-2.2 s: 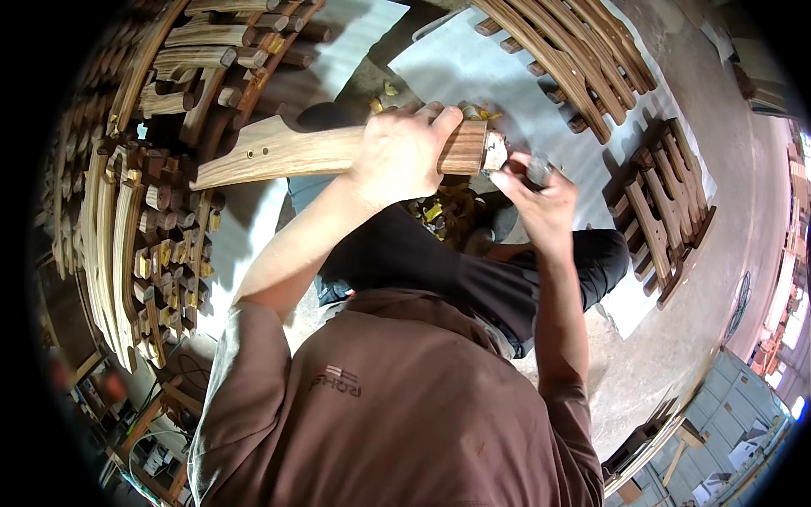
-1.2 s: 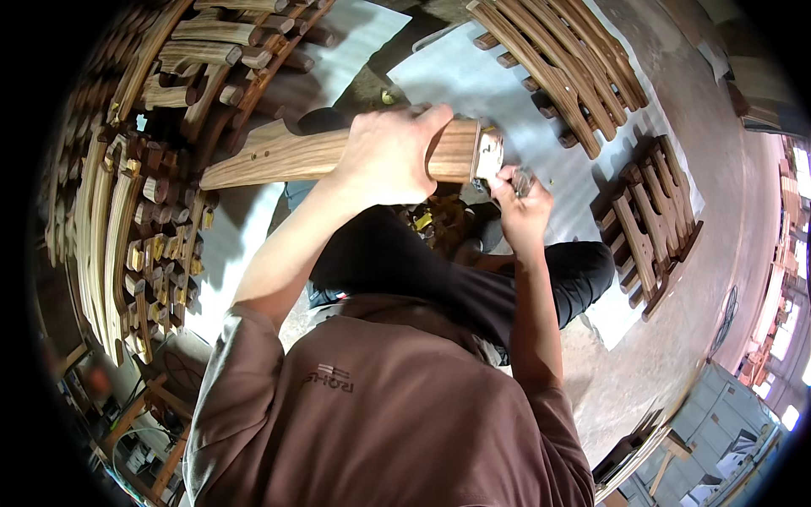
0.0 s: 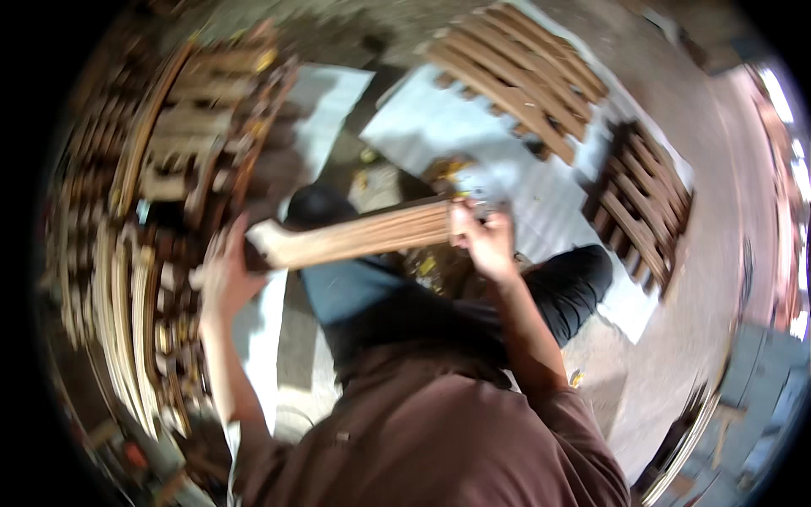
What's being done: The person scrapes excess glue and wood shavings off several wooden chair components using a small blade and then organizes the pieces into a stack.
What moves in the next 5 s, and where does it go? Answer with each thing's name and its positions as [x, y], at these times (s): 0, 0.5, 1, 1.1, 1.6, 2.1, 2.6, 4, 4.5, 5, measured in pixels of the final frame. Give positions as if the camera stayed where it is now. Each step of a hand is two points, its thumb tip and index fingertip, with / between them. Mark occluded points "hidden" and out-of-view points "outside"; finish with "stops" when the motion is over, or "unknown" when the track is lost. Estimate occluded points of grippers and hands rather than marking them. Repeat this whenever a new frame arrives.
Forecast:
curved wooden chair part: [355, 237] [423, 96] [581, 101] [586, 99] [650, 146] [670, 227] [666, 216] [668, 241] stops
metal scissors: [484, 213] [513, 220] [527, 260] [535, 261] [636, 252] [650, 274] hidden [531, 153] [535, 160] [515, 153]
left hand: [265, 273]/[245, 212] [330, 226]/[319, 192] [553, 218]/[546, 183] [560, 212]/[551, 176] [603, 235]/[618, 206] [428, 190]/[427, 187] [415, 181]/[413, 177] unknown
right hand: [459, 205]/[455, 203] [523, 190]/[518, 189] [507, 252]/[538, 232] [510, 252]/[549, 234] [623, 243]/[644, 240] [646, 268]/[650, 274] [650, 263]/[654, 266] [519, 162]/[521, 167] [526, 167]/[527, 171] [510, 166]/[513, 169]

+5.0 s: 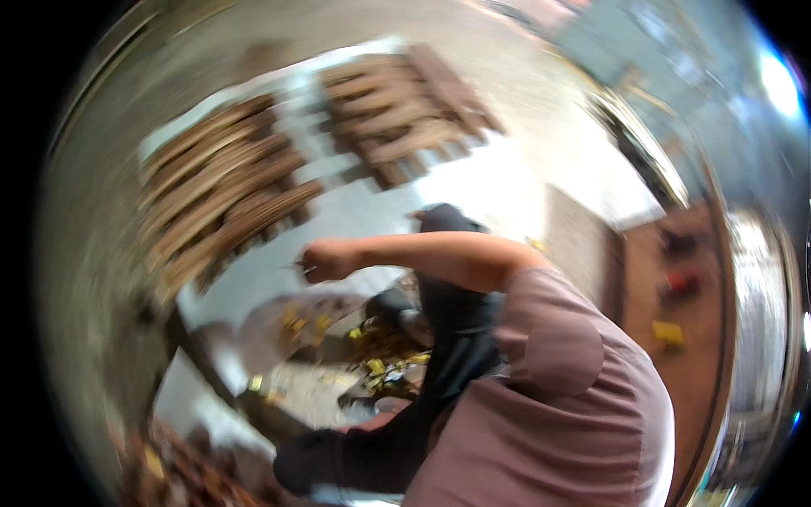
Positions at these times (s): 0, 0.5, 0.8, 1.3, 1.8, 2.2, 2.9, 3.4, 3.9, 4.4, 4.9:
curved wooden chair part: hidden [146, 468] [267, 440] [316, 464] [330, 447] [344, 451] [369, 452] [338, 442] [331, 467] [347, 487] [376, 498]
metal scissors: [305, 266] [325, 243] [342, 281] [328, 434] [335, 400] [350, 371] [352, 383] [408, 349] [334, 336] [332, 366] [355, 379]
yellow masking tape strip: hidden hidden hidden hidden hidden hidden hidden hidden [317, 354] [311, 400] [342, 405]
left hand: [137, 487]/[129, 486] outside outside outside [323, 495]/[321, 498] [330, 493]/[328, 494] [349, 491]/[344, 489] outside outside [366, 486]/[305, 494] [371, 458]/[329, 458]
right hand: [317, 279]/[320, 274] [307, 261]/[299, 261] [319, 320]/[300, 299] [322, 450]/[319, 430] [333, 425]/[330, 414] [371, 392]/[350, 428] [387, 414]/[373, 425] [406, 349]/[403, 357] [325, 364]/[312, 356] [326, 408]/[315, 394] [348, 401]/[350, 397]

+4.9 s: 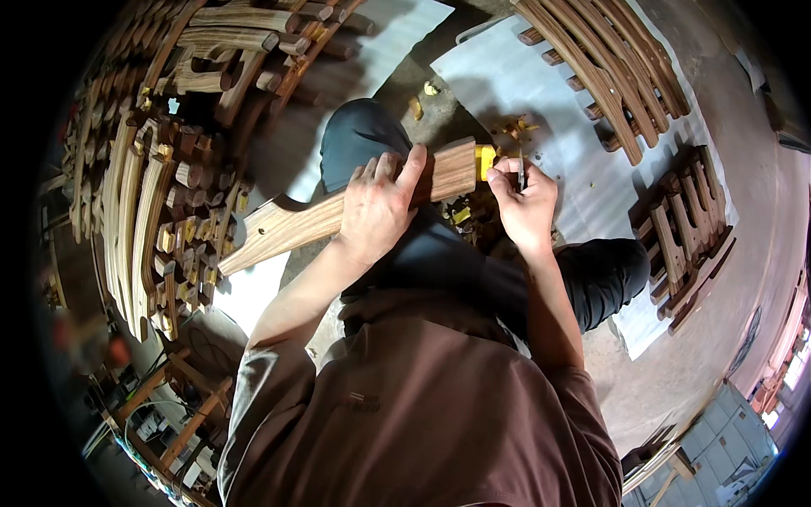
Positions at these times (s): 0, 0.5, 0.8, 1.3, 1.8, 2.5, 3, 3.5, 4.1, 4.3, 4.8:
curved wooden chair part: [355, 207] [355, 206] [357, 199] [352, 199] [341, 204] [402, 184] [394, 177] [410, 185] [390, 151] [396, 133] [348, 197]
metal scissors: [521, 175] [532, 169] [536, 189] [522, 176] [578, 206] [506, 155] [489, 144] [459, 146] [501, 191] [523, 168] [514, 194]
yellow masking tape strip: [485, 162] [492, 171] [484, 149] [493, 165] [481, 171] [423, 188] [435, 180] [442, 181] [477, 185] [489, 180] [502, 194]
left hand: [407, 201]/[420, 145] [421, 188]/[435, 150] [422, 182]/[422, 143] [438, 197]/[433, 156] [427, 194]/[424, 157] [408, 200]/[425, 163] [399, 191]/[411, 155] [404, 197]/[417, 160] [402, 163]/[396, 127] [400, 148]/[387, 114] [421, 175]/[405, 143]
right hand: [492, 168]/[497, 170] [499, 172]/[502, 168] [540, 186]/[551, 187] [526, 174]/[537, 171] [559, 199]/[560, 194] [454, 196]/[464, 191] [445, 167]/[460, 167] [450, 169]/[468, 167] [485, 202]/[487, 208] [507, 175]/[515, 173] [503, 188]/[496, 183]

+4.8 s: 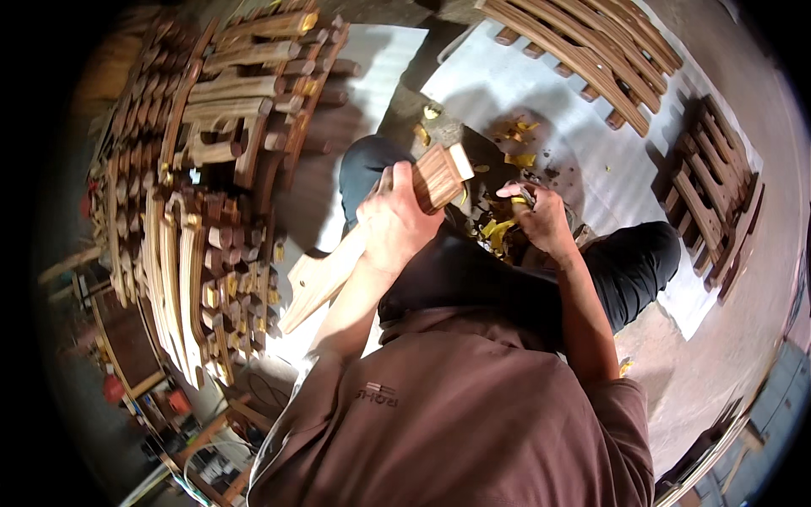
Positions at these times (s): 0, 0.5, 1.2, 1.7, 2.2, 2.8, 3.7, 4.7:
curved wooden chair part: [367, 236] [386, 214] [195, 52] outside [596, 3] [600, 2] [466, 64] [468, 69]
metal scissors: [528, 198] [488, 185] [498, 192] [620, 174] [659, 188] hidden hidden hidden
yellow masking tape strip: [517, 200] [469, 214] hidden hidden hidden hidden hidden hidden
right hand: [517, 194]/[509, 191] [477, 188]/[482, 189] [461, 194]/[482, 142] [596, 154]/[624, 110] [637, 172]/[666, 155] [639, 183]/[670, 169] [528, 175]/[546, 156] [519, 186]/[541, 149]

